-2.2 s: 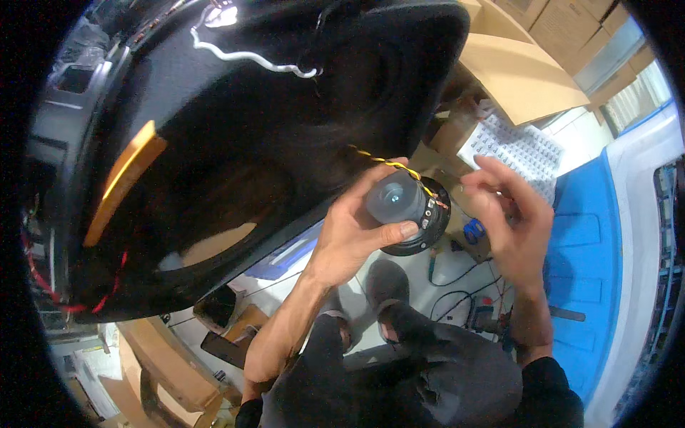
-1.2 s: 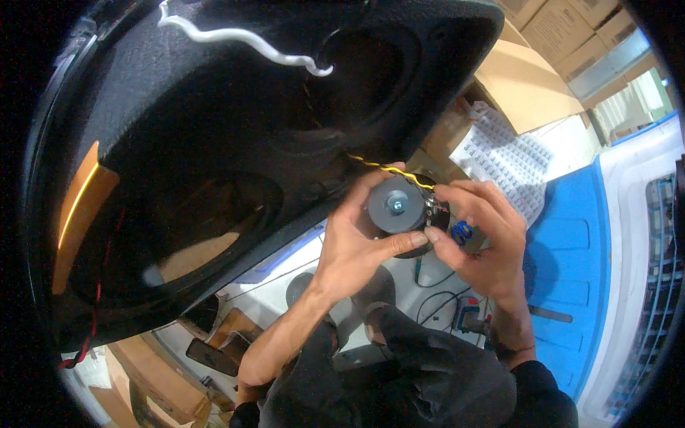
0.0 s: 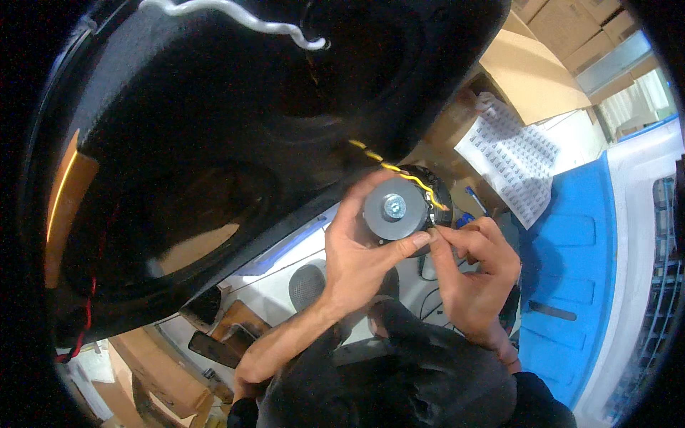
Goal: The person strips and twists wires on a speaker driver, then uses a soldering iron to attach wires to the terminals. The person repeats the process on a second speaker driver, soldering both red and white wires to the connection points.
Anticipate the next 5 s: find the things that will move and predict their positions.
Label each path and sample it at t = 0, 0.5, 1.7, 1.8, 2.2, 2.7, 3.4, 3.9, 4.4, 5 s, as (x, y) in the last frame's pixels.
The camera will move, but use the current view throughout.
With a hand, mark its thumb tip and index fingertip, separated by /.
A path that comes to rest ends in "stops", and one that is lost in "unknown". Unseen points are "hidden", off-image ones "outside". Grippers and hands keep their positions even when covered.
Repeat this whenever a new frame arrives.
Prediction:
black speaker driver: (404, 210) (402, 216) (400, 227) (399, 227) (399, 229) (398, 231) (400, 231) (400, 227) (403, 226) (406, 221)
left hand: (426, 240)/(392, 172) (418, 250)/(391, 183) (418, 255)/(388, 193) (419, 256)/(387, 194) (418, 256)/(386, 196) (416, 259)/(386, 200) (419, 263)/(392, 201) (409, 259)/(399, 199) (407, 254)/(402, 200) (419, 248)/(400, 187)
right hand: (434, 241)/(440, 232) (444, 242)/(445, 228) (443, 252)/(443, 238) (441, 254)/(442, 238) (437, 256)/(442, 246) (438, 256)/(441, 250) (448, 252)/(448, 241) (450, 236)/(448, 232) (439, 244)/(439, 237) (469, 270)/(460, 252)

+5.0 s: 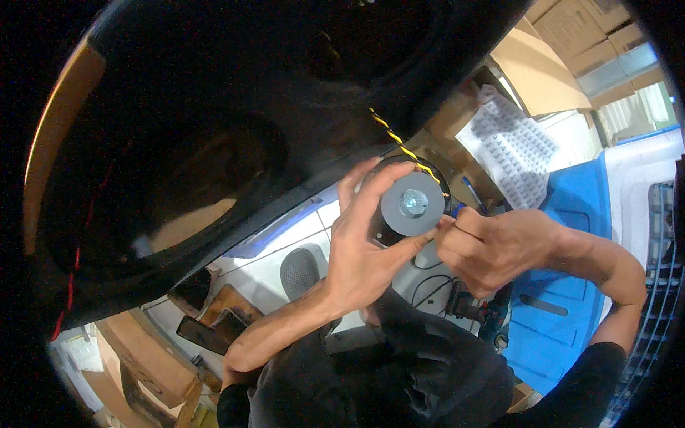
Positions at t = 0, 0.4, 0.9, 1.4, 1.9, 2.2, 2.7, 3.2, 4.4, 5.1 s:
black speaker driver: (410, 202) (411, 201) (410, 202) (406, 200) (401, 202) (395, 200) (385, 205) (392, 198) (391, 221) (388, 218)
yellow and black twisted wire: (408, 152) (408, 151) (407, 153) (406, 152) (403, 154) (401, 154) (395, 162) (400, 161) (383, 177) (376, 174)
left hand: (422, 231)/(406, 167) (422, 229)/(408, 166) (420, 232)/(405, 168) (415, 238)/(402, 171) (409, 236)/(401, 170) (405, 238)/(396, 168) (382, 236)/(377, 163) (378, 231)/(376, 162) (409, 233)/(398, 189) (397, 223)/(396, 194)
right hand: (469, 256)/(462, 237) (465, 246)/(462, 226) (449, 230)/(450, 217) (454, 234)/(446, 217) (440, 234)/(438, 220) (434, 242)/(433, 224) (422, 229)/(434, 202) (433, 231)/(444, 221) (418, 251)/(428, 243) (417, 247)/(422, 225)

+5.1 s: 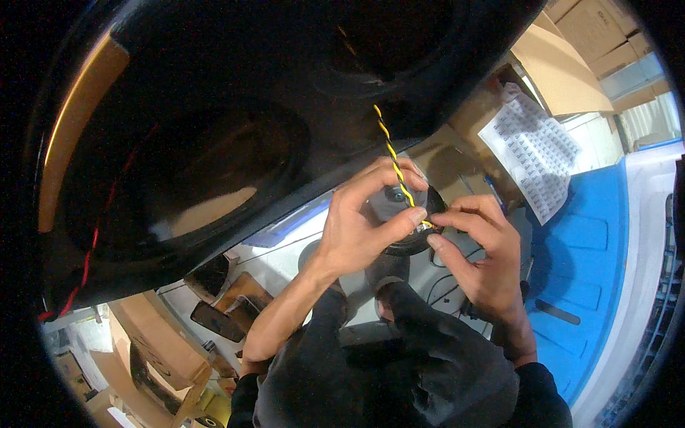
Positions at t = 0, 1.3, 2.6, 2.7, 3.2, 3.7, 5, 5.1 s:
left hand: (416, 218)/(416, 188) (415, 217)/(427, 199) (420, 213)/(430, 196) (421, 214)/(430, 199) (413, 209)/(423, 198) (417, 211)/(429, 201) (412, 212)/(421, 197) (412, 213)/(418, 198)
right hand: (434, 243)/(441, 221) (449, 237)/(458, 219) (474, 208)/(472, 200) (484, 209)/(480, 202) (451, 221)/(460, 203) (465, 232)/(473, 226) (466, 242)/(477, 227) (463, 229)/(472, 216)

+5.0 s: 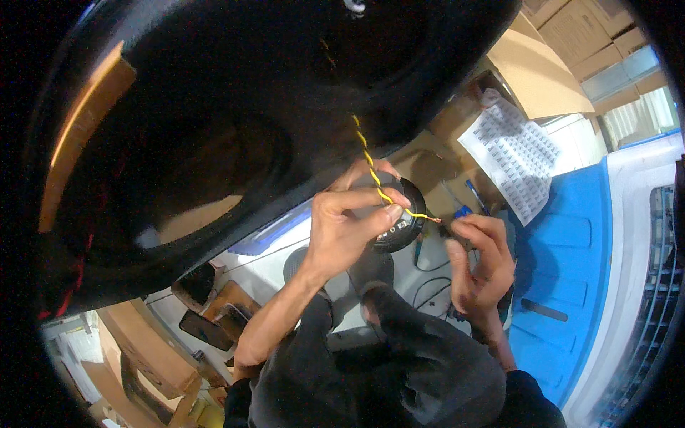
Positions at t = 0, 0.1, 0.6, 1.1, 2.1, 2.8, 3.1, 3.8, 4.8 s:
yellow and black twisted wire: (374, 173) (371, 174) (379, 177) (379, 172) (380, 166) (388, 160) stops
left hand: (393, 217)/(401, 203) (392, 218)/(399, 204) (396, 216)/(405, 204) (405, 227)/(411, 198) (406, 226)/(405, 200) (411, 217)/(408, 198) (414, 214)/(407, 197) (412, 205)/(406, 193) (413, 212)/(406, 195)
right hand: (447, 245)/(457, 230) (444, 233)/(451, 219) (432, 241)/(438, 234) (422, 243)/(424, 239) (426, 222)/(431, 218) (423, 215)/(428, 214) (423, 216)/(421, 218) (436, 243)/(424, 222) (425, 226)/(427, 215)

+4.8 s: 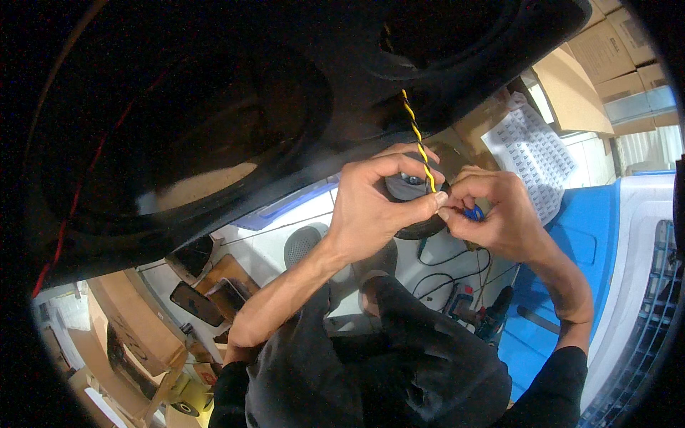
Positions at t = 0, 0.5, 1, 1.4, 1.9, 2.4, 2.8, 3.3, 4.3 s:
black speaker driver: (414, 190) (416, 191) (415, 190) (413, 188) (409, 187) (407, 187) (411, 188) (402, 182) (394, 176)
left hand: (438, 203)/(432, 185) (440, 200)/(434, 182) (440, 200)/(435, 182) (437, 199)/(433, 181) (427, 204)/(425, 183) (427, 210)/(424, 169) (430, 212)/(426, 166) (421, 212)/(401, 138) (322, 227)/(309, 200)
right hand: (447, 219)/(450, 208) (449, 220)/(453, 211) (443, 212)/(456, 211) (444, 206)/(454, 204) (436, 220)/(444, 209) (428, 227)/(441, 209) (432, 221)/(414, 216) (420, 213)/(403, 212) (448, 231)/(432, 227)

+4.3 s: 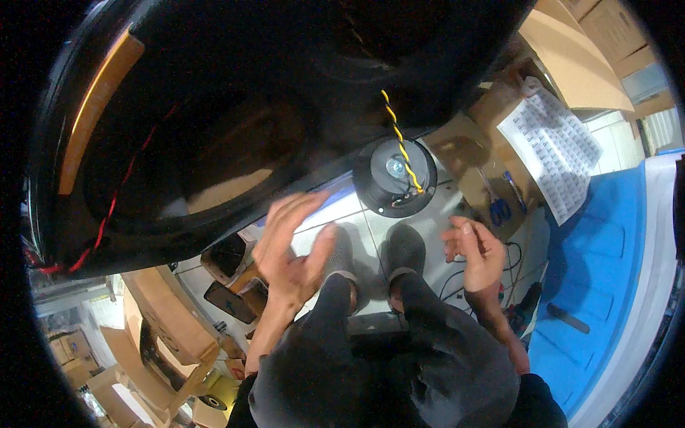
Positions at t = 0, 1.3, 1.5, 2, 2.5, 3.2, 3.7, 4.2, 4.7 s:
soldering iron: (451, 234) (451, 234) (451, 234) (451, 234) (451, 234) (484, 234) (523, 271) (503, 235) (490, 229)
left hand: (335, 224)/(320, 199) (304, 292)/(330, 285) (303, 293)/(327, 284) (301, 312)/(323, 295) (334, 323)/(333, 305) (268, 282)/(265, 281) (237, 293)/(233, 290) (330, 255)/(332, 246) (364, 247)/(366, 237)
right hand: (466, 225)/(452, 222) (452, 302)/(433, 293) (453, 301)/(451, 295) (459, 235)/(455, 222) (475, 231)/(473, 218) (477, 260)/(485, 245) (534, 295)/(536, 288) (540, 251)/(528, 242) (533, 241)/(515, 240)

